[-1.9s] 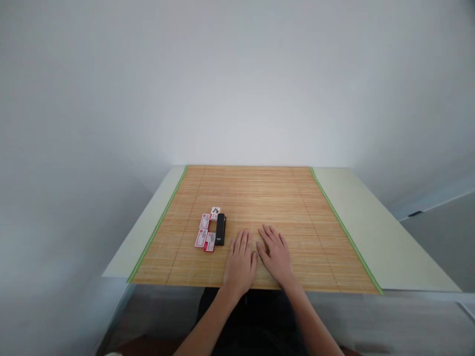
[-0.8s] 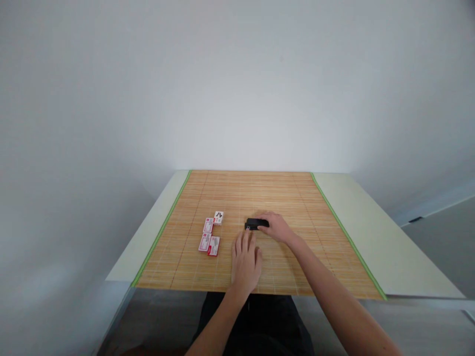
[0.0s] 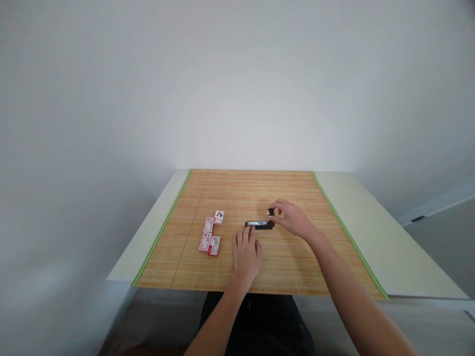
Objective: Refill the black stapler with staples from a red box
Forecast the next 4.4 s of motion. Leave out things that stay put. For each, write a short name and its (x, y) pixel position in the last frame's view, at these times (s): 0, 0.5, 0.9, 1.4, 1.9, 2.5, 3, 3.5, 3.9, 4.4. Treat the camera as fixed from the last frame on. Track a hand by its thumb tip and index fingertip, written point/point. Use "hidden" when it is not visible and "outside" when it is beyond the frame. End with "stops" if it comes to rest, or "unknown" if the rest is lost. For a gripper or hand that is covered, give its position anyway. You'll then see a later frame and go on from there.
black stapler: (260, 224) (272, 225) stops
red and white staple box: (215, 245) (215, 245) (215, 245) (225, 240) (235, 228) (239, 229) (254, 256) (255, 258) (256, 257) (262, 253)
left hand: (257, 242)/(257, 226) (257, 244)/(259, 229) (215, 259)/(205, 253) (229, 251)/(224, 247) (244, 233)/(228, 223) (241, 234)/(237, 230) (248, 264)/(254, 253) (250, 267)/(254, 254) (252, 265)/(252, 249) (260, 262)/(259, 250)
right hand: (270, 217)/(269, 210) (297, 226)/(296, 217) (299, 246)/(301, 235) (277, 259)/(275, 248) (278, 260)/(274, 251) (279, 259)/(274, 253) (278, 259)/(274, 246) (263, 233)/(258, 227) (266, 234)/(263, 224) (275, 255)/(274, 260)

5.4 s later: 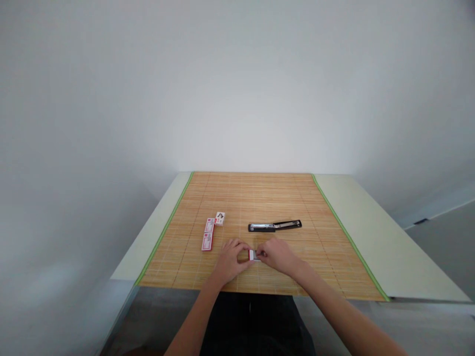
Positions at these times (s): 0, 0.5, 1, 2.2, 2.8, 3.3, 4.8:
black stapler: (275, 226) (275, 226) (275, 226) (276, 237) (276, 237) (277, 237) (275, 243)
red and white staple box: (255, 255) (262, 255) (266, 256) (264, 256) (264, 256) (264, 256) (253, 253)
left hand: (253, 262)/(252, 252) (254, 262)/(252, 252) (258, 263)/(258, 252) (256, 245)/(256, 235) (256, 244)/(255, 236) (256, 244)/(255, 235) (259, 269)/(258, 244)
right hand: (261, 255)/(259, 257) (275, 254)/(275, 255) (274, 262)/(270, 255) (259, 238)/(259, 238) (266, 242)/(265, 240) (301, 237)/(304, 220) (278, 239)/(277, 227)

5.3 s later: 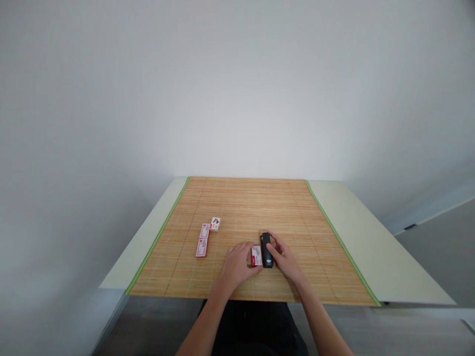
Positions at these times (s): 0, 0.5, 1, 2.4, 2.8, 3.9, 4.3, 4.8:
red-bordered white staple box: (202, 248) (202, 248) (202, 249) (255, 256) (255, 256) hidden hidden hidden
red-bordered white staple box: (205, 231) (205, 231) (205, 231) (205, 231) (206, 232) (255, 255) stops
small white box with black picture: (215, 223) (215, 223) (215, 223) (215, 223) (215, 223) (215, 223) (216, 223) (246, 236)
left hand: (260, 268)/(258, 248) (261, 274)/(257, 247) (210, 242)/(202, 226) (264, 274)/(263, 249) (208, 236)/(204, 220) (260, 269)/(259, 245) (215, 224)/(214, 221) (246, 233)/(244, 234)
right hand: (269, 245)/(268, 233) (267, 245)/(266, 233) (279, 244)/(274, 236) (268, 250)/(267, 238) (274, 246)/(272, 235) (268, 250)/(267, 237) (274, 246)/(273, 236) (263, 269)/(271, 246)

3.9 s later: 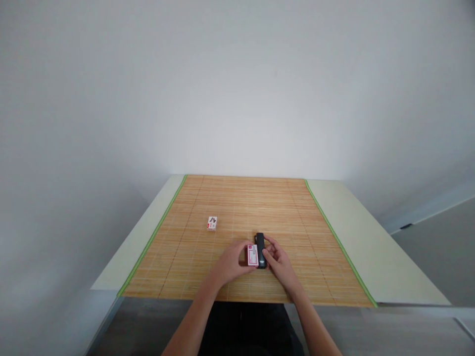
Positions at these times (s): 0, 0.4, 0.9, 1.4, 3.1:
black stapler: (260, 250) (261, 250) (261, 250) (261, 249) (313, 244)
red-bordered white staple box: (252, 255) (252, 255) (252, 255) (253, 256) (307, 249)
small white box with black picture: (212, 222) (212, 223) (243, 236) (250, 238) (299, 234)
left hand: (257, 270)/(256, 246) (211, 223)/(211, 221) (243, 232)/(241, 234) (244, 243)/(245, 232) (307, 255)/(312, 242)
right hand: (266, 250)/(264, 238) (272, 247)/(270, 236) (260, 270)/(268, 247) (256, 272)/(262, 248) (311, 262)/(311, 247)

